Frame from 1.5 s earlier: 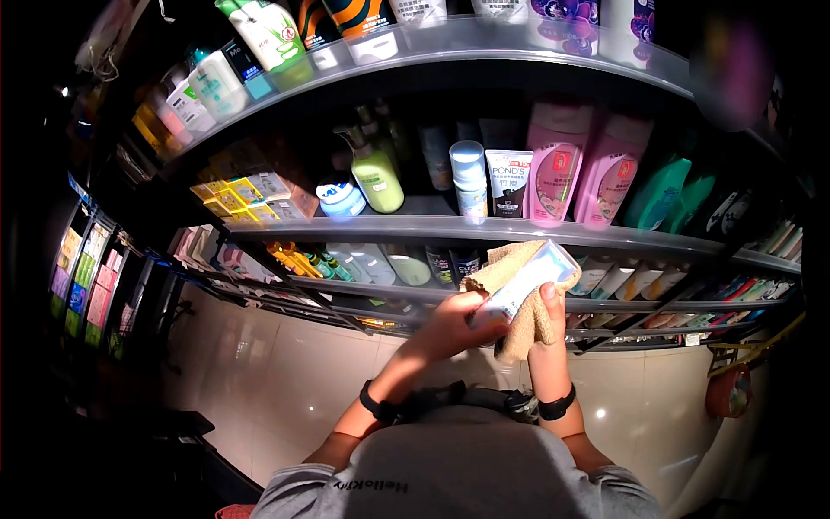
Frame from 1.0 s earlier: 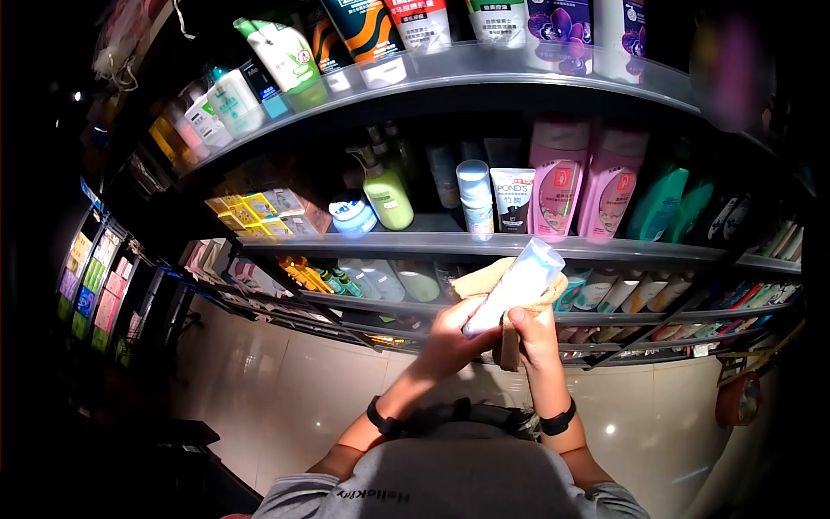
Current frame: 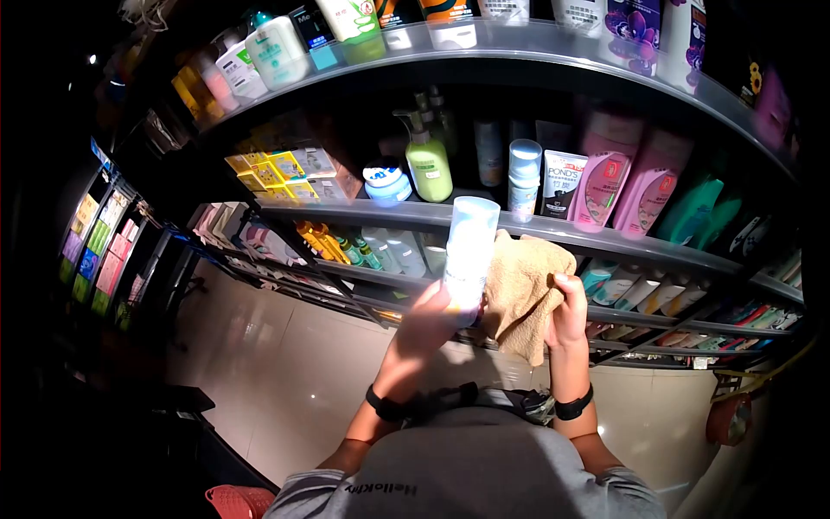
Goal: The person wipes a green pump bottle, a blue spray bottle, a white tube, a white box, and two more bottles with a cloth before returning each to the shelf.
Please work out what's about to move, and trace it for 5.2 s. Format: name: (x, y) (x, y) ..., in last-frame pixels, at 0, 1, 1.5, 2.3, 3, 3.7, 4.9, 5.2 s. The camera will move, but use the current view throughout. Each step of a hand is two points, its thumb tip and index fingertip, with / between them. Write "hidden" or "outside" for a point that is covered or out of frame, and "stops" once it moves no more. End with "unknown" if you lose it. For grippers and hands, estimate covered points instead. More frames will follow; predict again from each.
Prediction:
light blue spray bottle: (468, 257) (433, 254) (467, 264) (472, 272) (486, 270) (520, 272) (501, 280) (491, 252)
beige cloth: (524, 288) (499, 285) (520, 281) (511, 295) (524, 291) (552, 293) (558, 272) (550, 260)
left hand: (460, 296)/(467, 272) (416, 286)/(433, 265) (462, 301)/(449, 276) (475, 314)/(461, 286) (487, 312)/(475, 282) (519, 310)/(499, 281) (491, 305)/(488, 297) (484, 284)/(460, 256)
right hand: (558, 272)/(526, 248) (494, 272)/(478, 252) (522, 269)/(498, 246) (506, 299)/(491, 265) (506, 309)/(501, 293) (533, 281)/(529, 253) (538, 261)/(543, 238) (526, 247)/(526, 220)

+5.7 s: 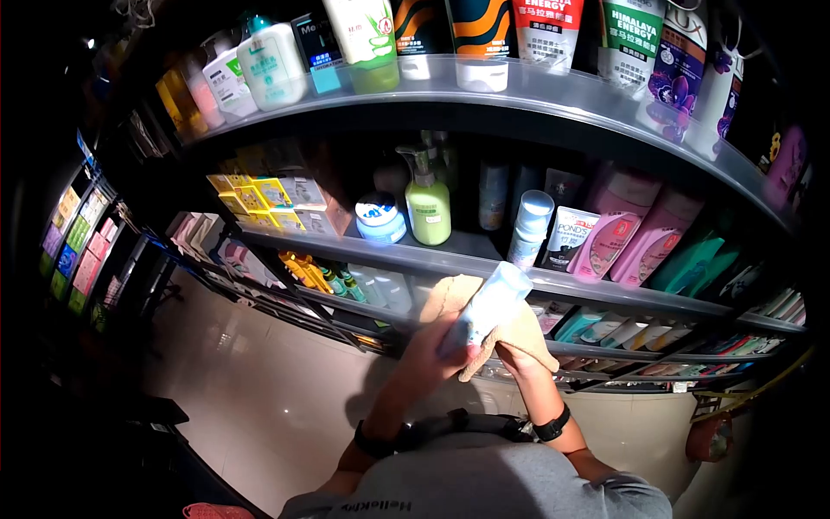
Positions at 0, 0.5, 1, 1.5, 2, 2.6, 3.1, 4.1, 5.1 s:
light blue spray bottle: (485, 310) (487, 312) (511, 301) (485, 280) (419, 259) (447, 271) (540, 303) (477, 290) (441, 293)
beige cloth: (516, 330) (523, 324) (535, 320) (517, 288) (453, 287) (485, 292) (573, 304) (513, 307) (475, 313)
left hand: (475, 346)/(471, 319) (475, 342)/(476, 324) (485, 321)/(499, 315) (476, 313)/(469, 300) (379, 281)/(410, 294) (424, 286)/(447, 295) (514, 313)/(525, 318) (452, 307)/(464, 306) (417, 309)/(435, 302)
right hand: (492, 319)/(491, 286) (508, 317)/(505, 281) (524, 318)/(520, 290) (507, 276)/(502, 257) (422, 286)/(423, 261) (458, 290)/(460, 264) (566, 306)/(554, 282) (485, 304)/(498, 274) (444, 303)/(465, 272)

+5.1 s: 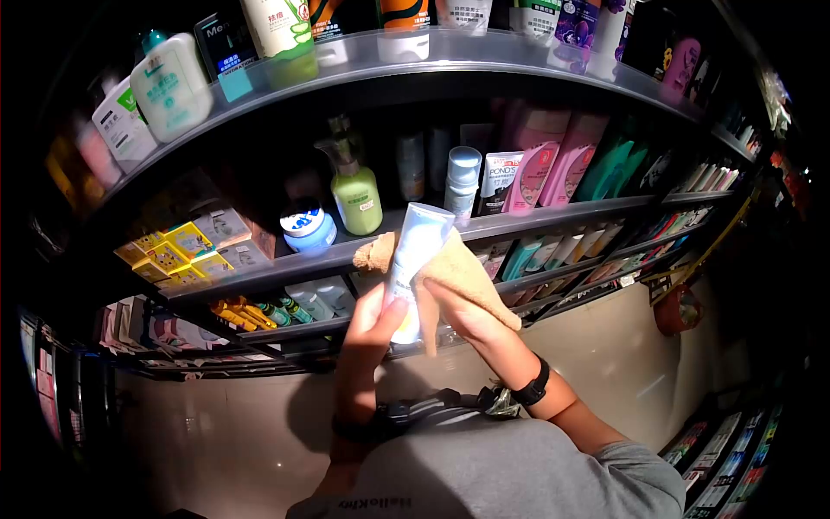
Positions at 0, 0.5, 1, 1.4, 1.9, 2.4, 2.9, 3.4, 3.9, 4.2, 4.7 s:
light blue spray bottle: (414, 269) (415, 279) (406, 264) (408, 254) (400, 300) (424, 276) (425, 301) (403, 296) (423, 306) (417, 287) (394, 293)
beige cloth: (454, 274) (457, 257) (439, 299) (437, 303) (463, 317) (501, 300) (468, 294) (447, 283) (459, 264) (465, 269) (454, 336)
left hand: (399, 293)/(410, 280) (407, 298)/(419, 286) (399, 302)/(377, 264) (391, 308)/(370, 255) (435, 317)/(399, 263) (453, 301)/(429, 262) (447, 329)/(422, 281) (428, 318)/(405, 286) (428, 322)/(420, 303) (452, 313)/(431, 277) (428, 312)/(407, 278)
right hand: (423, 276)/(426, 241) (431, 254)/(422, 237) (399, 293)/(397, 260) (398, 300)/(398, 270) (425, 319)/(418, 291) (462, 304)/(459, 249) (417, 313)/(417, 253) (413, 289)/(403, 257) (452, 268)/(420, 262) (443, 297)/(423, 253) (433, 362)/(424, 339)

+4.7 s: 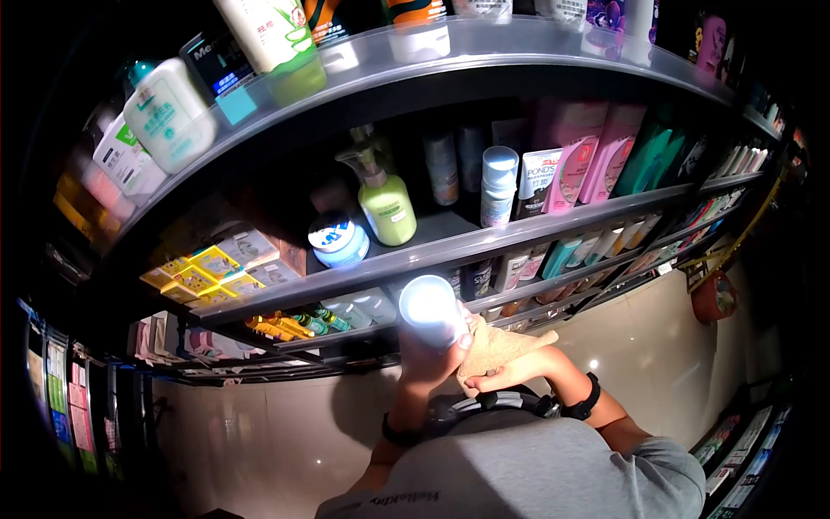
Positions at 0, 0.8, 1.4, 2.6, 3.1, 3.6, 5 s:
light blue spray bottle: (432, 313) (451, 315) (522, 296) (452, 177) (483, 176) stops
beige cloth: (495, 349) (524, 338) (529, 331) (575, 271) (565, 282) (578, 285) (611, 248)
left hand: (469, 331)/(445, 296) (489, 335)/(465, 293) (523, 313)/(504, 266) (460, 185)/(431, 161) (506, 181)/(492, 148) (507, 170)/(502, 149) (546, 155)/(546, 153)
right hand: (474, 378)/(465, 353) (490, 357)/(474, 310) (508, 316)/(496, 285) (558, 266)/(552, 242) (548, 293)/(546, 267) (564, 286)/(563, 270) (589, 242)/(600, 225)

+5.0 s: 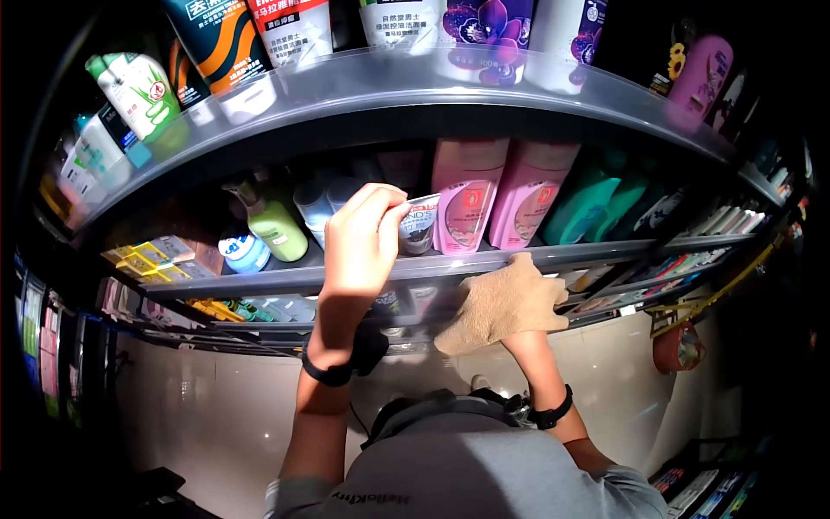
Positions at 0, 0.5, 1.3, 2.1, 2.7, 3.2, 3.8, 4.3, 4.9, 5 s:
beige cloth: (506, 305) (474, 306) (447, 321) (430, 314) (464, 310) (473, 341) (480, 289) (481, 268) (483, 307) (484, 309)
white and black Pond's tube: (418, 224) (397, 270) (335, 318) (464, 269) (426, 311) (455, 311) hidden hidden (446, 276) (446, 274)
left hand: (398, 203)/(398, 202) (326, 268)/(317, 270) (408, 304)/(398, 284) (450, 335)/(434, 313) (443, 352)/(431, 318) (412, 324)/(445, 308) (453, 341)/(441, 312) (445, 346)/(433, 306) (451, 354)/(425, 301) (445, 341)/(427, 304)
right hand: (478, 294)/(500, 276) (422, 301)/(427, 263) (419, 333)/(406, 316) (442, 302)/(422, 280) (467, 319)/(443, 287) (467, 340)/(451, 297) (497, 286)/(481, 250) (474, 268)/(465, 240) (459, 318)/(452, 304) (469, 304)/(460, 285)

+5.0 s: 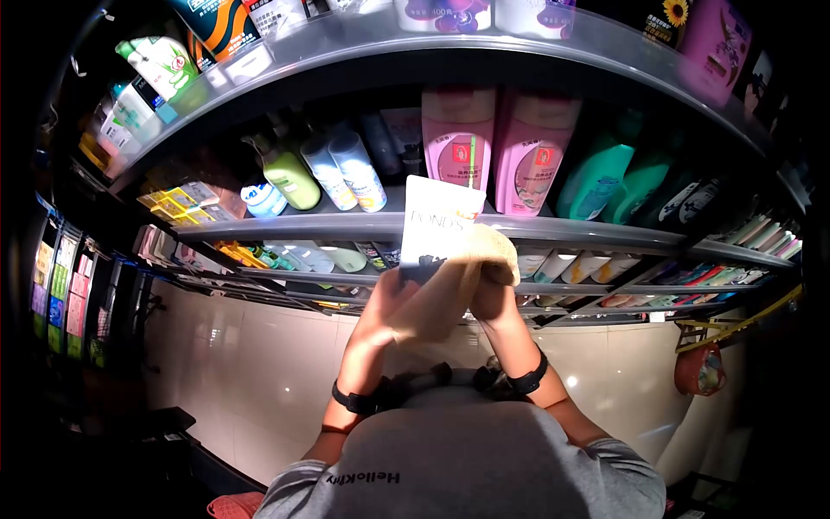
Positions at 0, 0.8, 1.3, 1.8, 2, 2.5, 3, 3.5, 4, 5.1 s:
beige cloth: (467, 270) (431, 274) (449, 269) (469, 262) (466, 259) (465, 253) (455, 264) (432, 292) (332, 307) (272, 256)
white and black Pond's tube: (434, 230) (359, 249) (385, 223) (407, 163) (404, 172) (408, 167) (402, 175) stops
left hand: (416, 294)/(414, 259) (403, 277)/(378, 226) (413, 240)/(384, 206) (408, 176)/(390, 144) (403, 180)/(383, 148) (394, 160)/(395, 157) (378, 183)/(370, 165) (409, 275)/(416, 260) (305, 294)/(311, 278) (257, 262)/(261, 247)
right hand: (451, 262)/(444, 242) (422, 282)/(406, 255) (438, 249)/(432, 241) (460, 270)/(461, 237) (452, 262)/(454, 229) (449, 248)/(452, 233) (433, 279)/(443, 263) (425, 320)/(410, 260) (357, 293)/(348, 272) (299, 258)/(280, 238)

